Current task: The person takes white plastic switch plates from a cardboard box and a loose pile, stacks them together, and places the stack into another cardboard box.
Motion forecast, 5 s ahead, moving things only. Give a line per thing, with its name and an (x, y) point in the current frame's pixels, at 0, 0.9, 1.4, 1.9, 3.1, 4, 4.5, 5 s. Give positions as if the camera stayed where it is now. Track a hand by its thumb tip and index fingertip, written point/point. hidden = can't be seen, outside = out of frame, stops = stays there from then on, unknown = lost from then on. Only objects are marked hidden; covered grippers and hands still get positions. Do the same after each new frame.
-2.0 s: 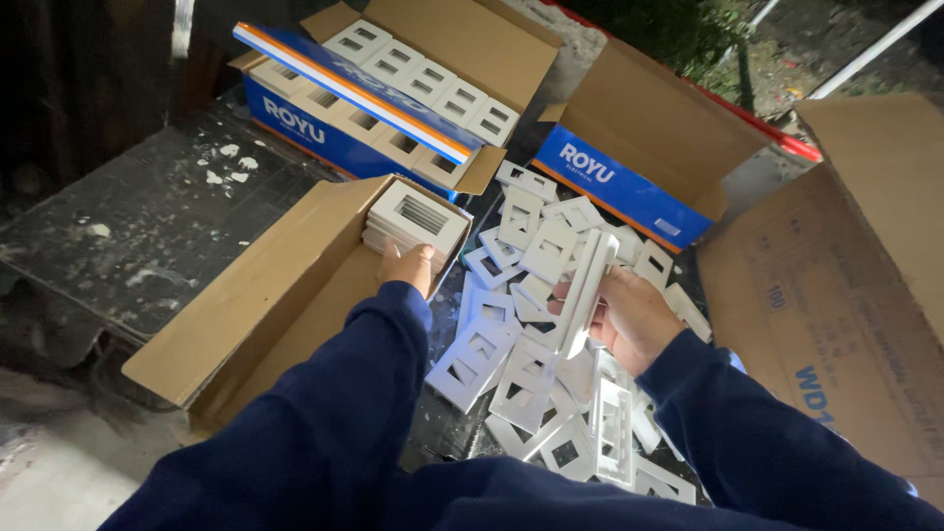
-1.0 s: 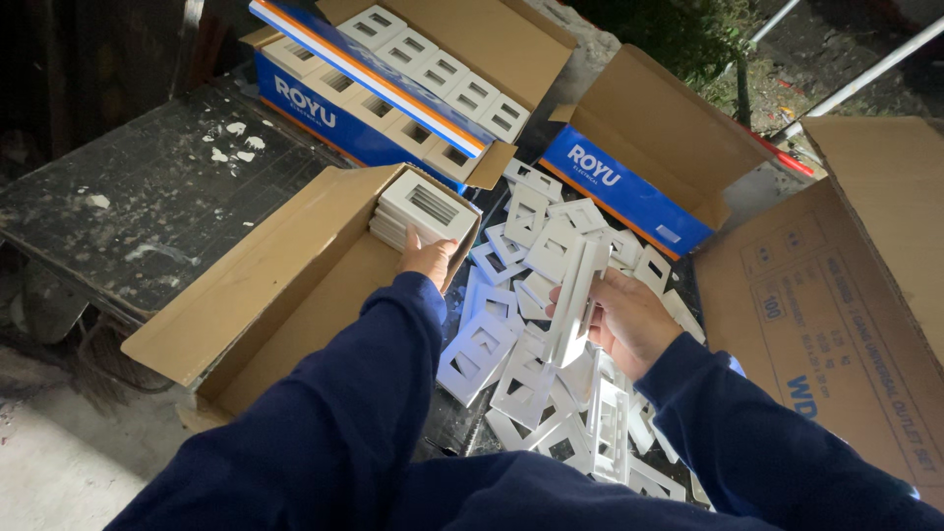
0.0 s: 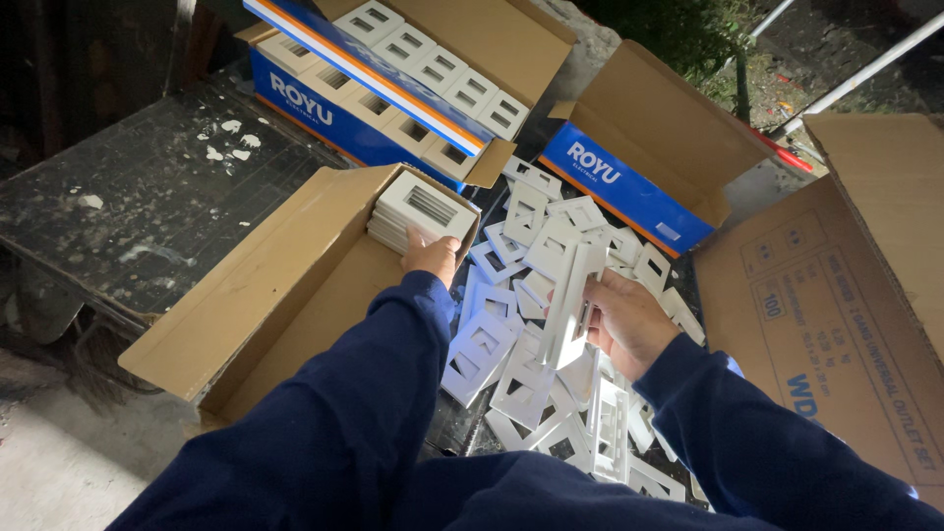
stack of white switch plates: (572, 305) (573, 309) (576, 313) (574, 311) (600, 293) (559, 300) (605, 242) (672, 105)
white switch plate with large opening: hidden hidden hidden hidden hidden (638, 305) (622, 315) (651, 246)
left hand: (454, 240)/(415, 226) (457, 241)/(416, 230) (452, 243)/(417, 238) (449, 244)/(419, 237) (462, 275)/(424, 256) (575, 260)/(580, 277) (579, 159)/(627, 205) outside/(694, 63)
right hand: (581, 276)/(559, 281) (582, 279)/(563, 279) (586, 285)/(569, 287) (582, 284)/(564, 288) (610, 272)/(596, 272) (576, 288)/(570, 286) (629, 330)/(644, 324) (657, 268)/(653, 278)

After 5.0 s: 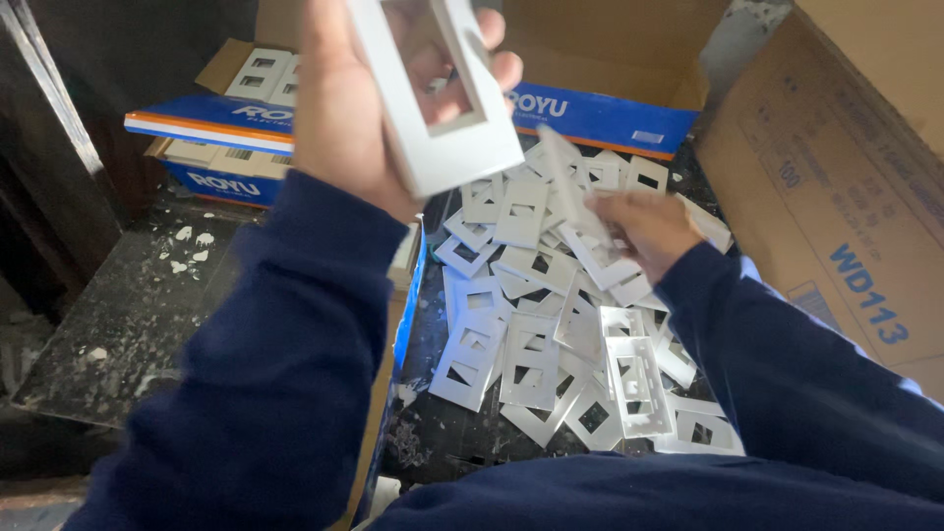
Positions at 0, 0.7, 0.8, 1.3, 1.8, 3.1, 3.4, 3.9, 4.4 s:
stack of white switch plates: (434, 74) (413, 122) (425, 125) (480, 185) (473, 271) (486, 211) (456, 123) (396, 68) (389, 103)
white switch plate with large opening: (572, 186) (447, 110) (446, 118) hidden hidden hidden hidden hidden hidden
white switch plate with large opening: hidden hidden hidden hidden hidden (575, 179) (523, 67) (394, 50) (399, 93)
left hand: outside/(441, 8) outside/(426, 22) outside/(444, 27) (491, 141)/(518, 126) (491, 254)/(503, 233) (490, 166)/(501, 167) (436, 41)/(493, 68) outside (366, 38)/(410, 34)
right hand: (592, 204)/(597, 215) (508, 127)/(518, 111) (498, 137)/(511, 123) (514, 325)/(499, 47) (476, 396)/(465, 170) (597, 204)/(608, 219) (560, 104)/(570, 125) (527, 46)/(513, 90) (541, 312)/(537, 306)

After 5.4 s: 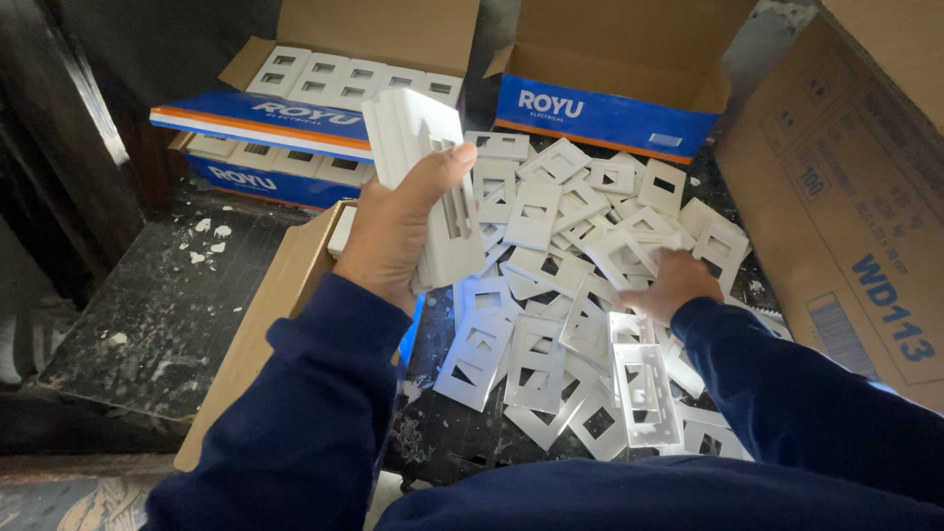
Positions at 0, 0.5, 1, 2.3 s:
stack of white switch plates: (431, 184) (475, 219) (452, 196) (489, 222)
white switch plate with large opening: (627, 261) (480, 183) (442, 194) hidden
left hand: (461, 154)/(463, 146) (408, 103)/(515, 160) (369, 101)/(459, 133) (331, 174)/(394, 153)
right hand: (613, 298)/(655, 250) (551, 210)/(473, 121) (507, 175)/(523, 175) (493, 220)/(489, 182)

